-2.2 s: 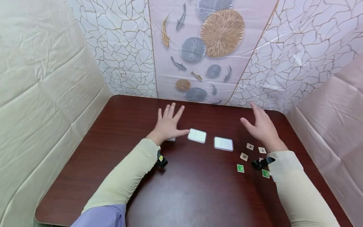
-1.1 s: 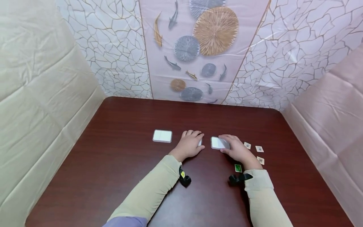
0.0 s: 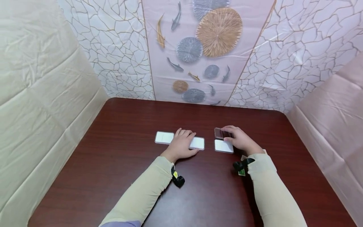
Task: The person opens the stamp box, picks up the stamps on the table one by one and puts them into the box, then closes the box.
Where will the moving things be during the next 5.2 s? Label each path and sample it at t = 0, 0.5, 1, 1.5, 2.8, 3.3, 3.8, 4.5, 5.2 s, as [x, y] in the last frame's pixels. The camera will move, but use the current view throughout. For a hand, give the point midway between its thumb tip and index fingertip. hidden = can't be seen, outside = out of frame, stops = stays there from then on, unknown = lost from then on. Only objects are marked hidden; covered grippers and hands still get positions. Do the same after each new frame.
right hand: [226, 133] [224, 131] [229, 127] [219, 134] [202, 141] stops

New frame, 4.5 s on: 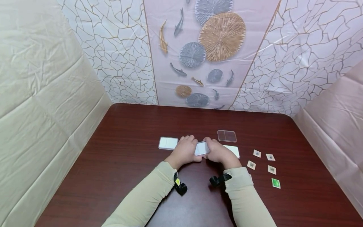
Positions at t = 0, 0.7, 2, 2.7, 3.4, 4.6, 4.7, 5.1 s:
clear plastic lid: [202, 148] [201, 147] [200, 133] stops
clear plastic lid: [168, 143] [168, 143] hidden [171, 144] [171, 137] [167, 130] stops
left hand: [202, 151] [202, 148] [186, 141] [177, 144] [177, 139] [197, 130] [206, 136] [226, 150]
right hand: [207, 148] [206, 147] [206, 133] [205, 131] [208, 134] [262, 146] [262, 149] [260, 152]

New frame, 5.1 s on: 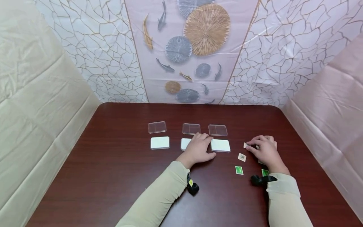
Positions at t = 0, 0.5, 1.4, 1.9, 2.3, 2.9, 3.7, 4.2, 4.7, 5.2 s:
beige stamp: [246, 146] [246, 146] [232, 140] [221, 144] [217, 145] stops
right hand: [250, 145] [249, 145] [237, 137] [225, 141] [222, 142] [220, 142] [250, 137] [265, 146] stops

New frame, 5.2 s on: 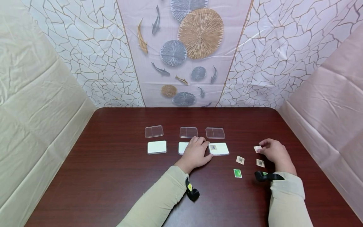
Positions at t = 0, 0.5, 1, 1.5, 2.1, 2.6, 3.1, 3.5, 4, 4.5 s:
beige stamp: [258, 149] [258, 148] [250, 147] [237, 146] [225, 147] [223, 147] stops
left hand: [213, 148] [213, 148] [214, 148] [213, 148] [214, 148] [213, 148] [213, 148] [213, 147] [202, 147] [189, 146]
right hand: [262, 148] [262, 147] [254, 145] [240, 144] [231, 144] [227, 144] [226, 145] [228, 143] [239, 138] [242, 140]

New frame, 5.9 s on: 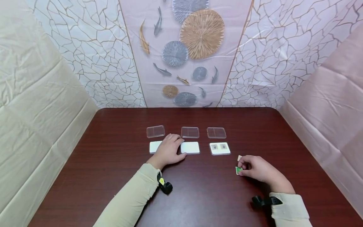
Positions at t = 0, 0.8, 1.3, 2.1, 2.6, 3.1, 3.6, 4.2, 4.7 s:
green stamp: [239, 170] [238, 169] [238, 166] [210, 151] [191, 145] [185, 146] stops
right hand: [241, 170] [239, 169] [238, 165] [211, 147] [194, 141] [188, 141] [187, 143] [187, 144] [213, 143]

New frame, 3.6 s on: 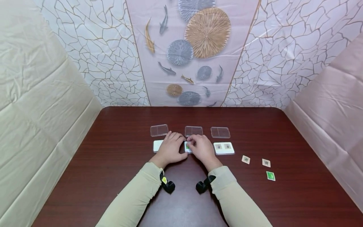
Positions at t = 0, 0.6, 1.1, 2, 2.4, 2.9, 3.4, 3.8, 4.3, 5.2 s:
green stamp: [271, 176] [271, 176] [271, 176] [271, 175] [271, 173] [271, 172] [271, 170] [275, 169] [248, 155] [203, 144]
right hand: [191, 142] [191, 143] [218, 143] [271, 173] [270, 173] [269, 172] [270, 171] [271, 167] [245, 152] [208, 140]

